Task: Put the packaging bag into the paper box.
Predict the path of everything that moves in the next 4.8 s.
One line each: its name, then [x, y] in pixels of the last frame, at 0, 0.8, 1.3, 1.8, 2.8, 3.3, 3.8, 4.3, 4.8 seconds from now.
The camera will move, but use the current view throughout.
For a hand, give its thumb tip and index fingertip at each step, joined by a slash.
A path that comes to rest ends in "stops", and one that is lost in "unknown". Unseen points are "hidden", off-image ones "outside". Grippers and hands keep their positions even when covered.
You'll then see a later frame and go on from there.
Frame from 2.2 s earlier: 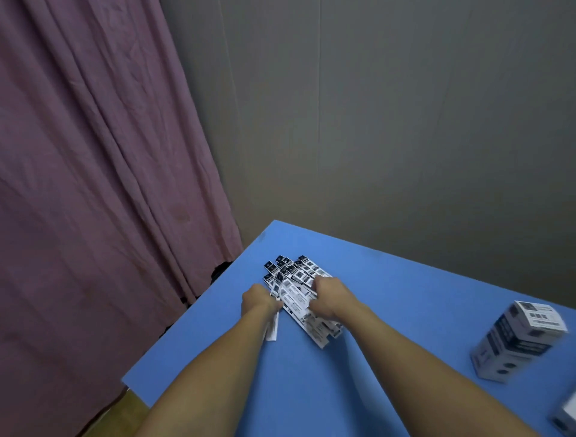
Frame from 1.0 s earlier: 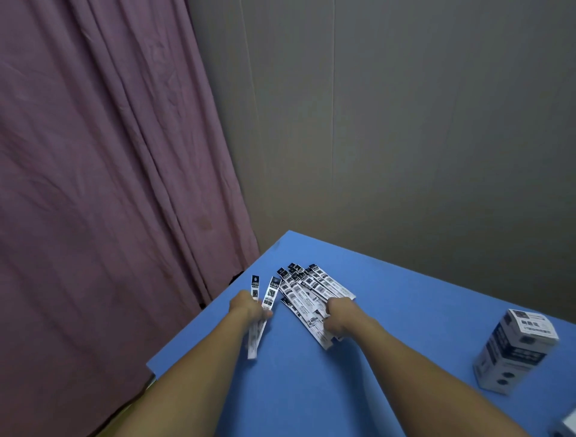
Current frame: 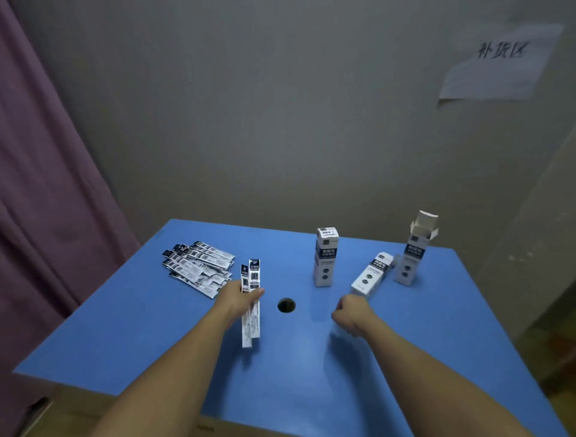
open white and black paper box: [373, 276] [375, 274] [374, 263] [365, 298] [357, 313] [350, 317] [344, 315] [342, 318] [340, 311]
pair of slim black and white packaging bags: [251, 302] [276, 299] [274, 289] [306, 240] [383, 234] [368, 252] [365, 257] [369, 259] [371, 244]
left hand: [262, 290]/[257, 295] [286, 288]/[281, 290] [285, 278]/[280, 281] [319, 230]/[313, 229] [410, 235]/[397, 231] [401, 252]/[383, 246] [387, 249]/[379, 249] [377, 270]/[371, 257] [375, 235]/[366, 225]
right hand: [340, 315]/[341, 319] [356, 269]/[378, 278] [366, 276]/[379, 269] [368, 312]/[371, 299] [361, 332]/[352, 294] [355, 336]/[347, 302] [352, 335]/[347, 304] [351, 336]/[344, 305] [347, 334]/[344, 303]

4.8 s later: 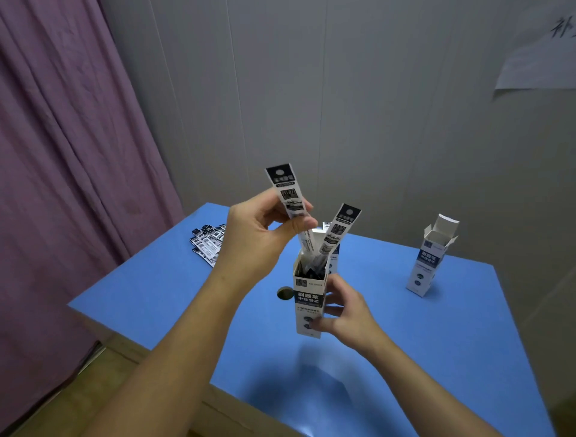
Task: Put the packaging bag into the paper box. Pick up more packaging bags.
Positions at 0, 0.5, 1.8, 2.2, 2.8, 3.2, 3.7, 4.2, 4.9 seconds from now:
open white and black paper box: [311, 300] [308, 295] [315, 291] [349, 274] [369, 280] stops
pair of slim black and white packaging bags: [311, 230] [318, 238] [325, 256] hidden hidden hidden hidden hidden hidden
left hand: [316, 221]/[308, 210] [323, 239]/[319, 231] [320, 248]/[328, 242] [300, 228]/[312, 214] [252, 256]/[260, 249] [200, 284]/[202, 274] [156, 286]/[153, 279] [171, 262]/[168, 263] [212, 235]/[204, 247]
right hand: [313, 324]/[315, 294] [311, 315]/[311, 283] [319, 313]/[317, 283] [343, 297]/[353, 278] [361, 318]/[384, 310] [303, 310]/[312, 301] [226, 284]/[236, 270] [218, 256]/[223, 245] [240, 235]/[243, 224]

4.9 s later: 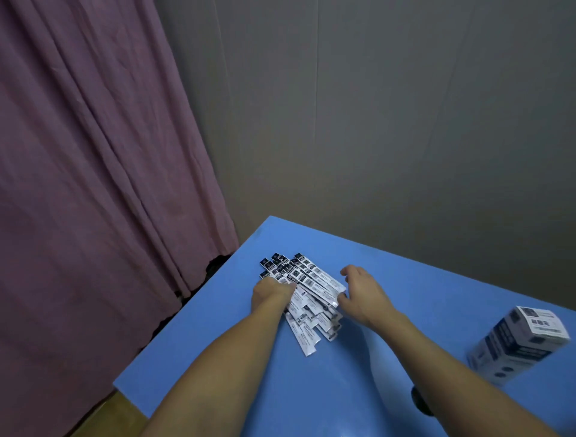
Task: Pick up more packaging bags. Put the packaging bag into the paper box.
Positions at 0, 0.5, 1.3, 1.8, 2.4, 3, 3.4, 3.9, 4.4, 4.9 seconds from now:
small bunch of slim black and white packaging bags: [284, 297] [267, 300] [250, 298] [269, 328] outside outside [538, 423] outside outside outside
left hand: [295, 281]/[282, 294] [272, 300]/[258, 300] [259, 298]/[250, 307] [278, 328]/[260, 342] outside outside outside/[547, 434] outside outside outside
right hand: [344, 292]/[343, 272] [334, 294]/[333, 278] [309, 315]/[309, 298] [359, 359]/[362, 339] outside outside outside outside outside outside

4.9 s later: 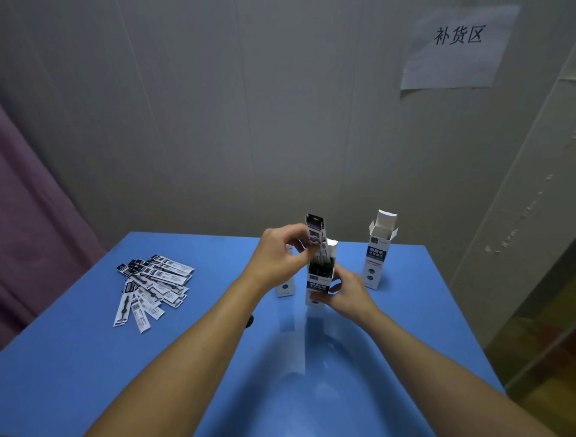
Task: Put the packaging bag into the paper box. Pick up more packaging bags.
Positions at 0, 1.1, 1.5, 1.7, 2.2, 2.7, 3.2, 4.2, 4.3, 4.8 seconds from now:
small bunch of slim black and white packaging bags: [319, 242] [315, 258] [317, 265] hidden hidden hidden hidden hidden hidden hidden
left hand: [315, 248]/[315, 246] [321, 249]/[319, 246] [312, 259]/[320, 260] [306, 257]/[316, 257] [240, 267]/[250, 260] [185, 322]/[192, 314] [83, 357]/[87, 343] [96, 303]/[94, 304] [102, 297]/[99, 297] [131, 292]/[120, 295]
right hand: [312, 297]/[315, 273] [307, 294]/[311, 271] [310, 297]/[314, 276] [310, 296]/[315, 269] [311, 310]/[321, 292] [321, 339]/[328, 335] [203, 329]/[209, 318] [148, 285]/[150, 277] [147, 284]/[149, 276] [140, 283]/[144, 273]

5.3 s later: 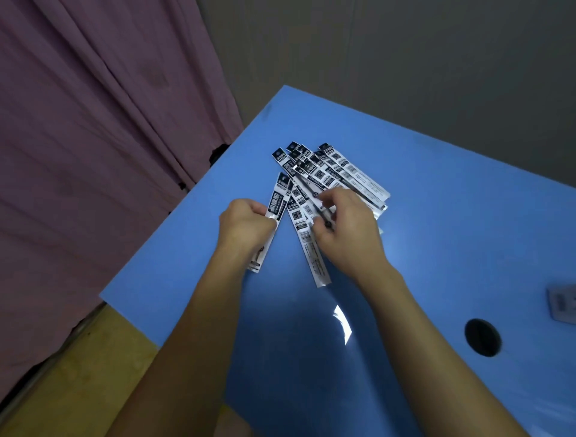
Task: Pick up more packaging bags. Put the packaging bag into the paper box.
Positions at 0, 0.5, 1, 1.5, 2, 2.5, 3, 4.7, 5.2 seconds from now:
small bunch of slim black and white packaging bags: [271, 222] [231, 233] [224, 316] outside outside outside outside hidden hidden
left hand: [267, 222]/[268, 213] [230, 237]/[236, 221] [229, 315]/[232, 296] outside outside outside outside unknown
right hand: [320, 217]/[321, 199] [306, 234]/[313, 207] [329, 338]/[352, 298] outside outside outside outside unknown

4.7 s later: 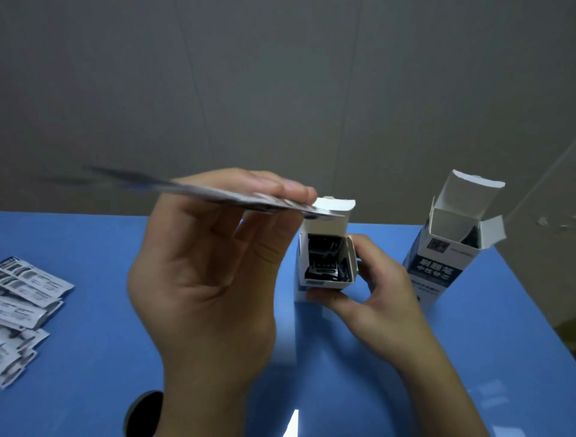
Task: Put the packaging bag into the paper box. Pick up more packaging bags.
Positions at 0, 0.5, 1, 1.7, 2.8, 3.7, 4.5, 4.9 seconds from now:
open white and black paper box: hidden hidden hidden [325, 265] [328, 266] [323, 293] stops
small bunch of slim black and white packaging bags: hidden hidden hidden [321, 235] [325, 250] hidden hidden hidden

